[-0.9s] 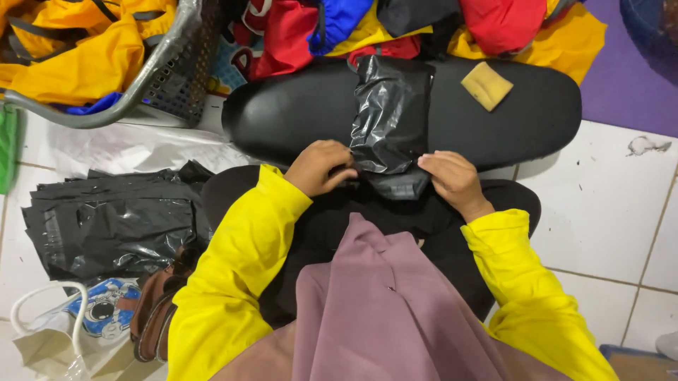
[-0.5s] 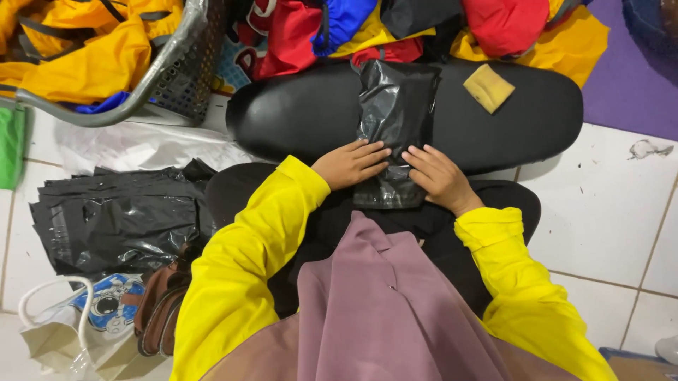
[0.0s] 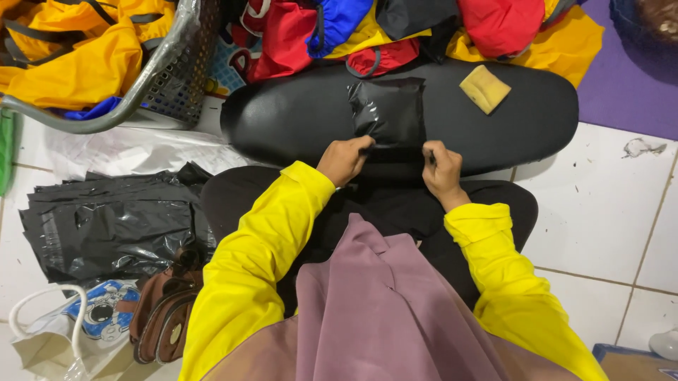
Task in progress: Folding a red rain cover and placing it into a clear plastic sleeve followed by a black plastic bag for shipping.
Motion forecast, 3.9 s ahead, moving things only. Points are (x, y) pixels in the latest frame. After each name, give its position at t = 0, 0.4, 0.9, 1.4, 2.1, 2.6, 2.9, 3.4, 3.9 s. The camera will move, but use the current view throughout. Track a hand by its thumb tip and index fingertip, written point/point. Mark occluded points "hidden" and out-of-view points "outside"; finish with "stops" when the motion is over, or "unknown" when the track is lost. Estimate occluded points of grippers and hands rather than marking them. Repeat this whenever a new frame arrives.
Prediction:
black plastic shipping bag: (388, 119) (389, 116) (394, 112) (386, 105) (389, 102) (387, 102) (405, 120) (404, 118) (401, 115)
left hand: (367, 149)/(371, 146) (370, 123)/(361, 121) (404, 133)/(411, 101) (392, 126)/(397, 95) (386, 119)/(387, 85) (368, 84)/(357, 55) (389, 119)/(373, 70) (397, 120)/(376, 86) (391, 118)/(378, 91)
right hand: (426, 148)/(422, 154) (421, 122)/(421, 132) (426, 116)/(426, 131) (383, 145)/(393, 101) (378, 139)/(392, 96) (381, 142)/(388, 107) (450, 120)/(428, 111) (388, 121)/(398, 90) (388, 121)/(401, 90)

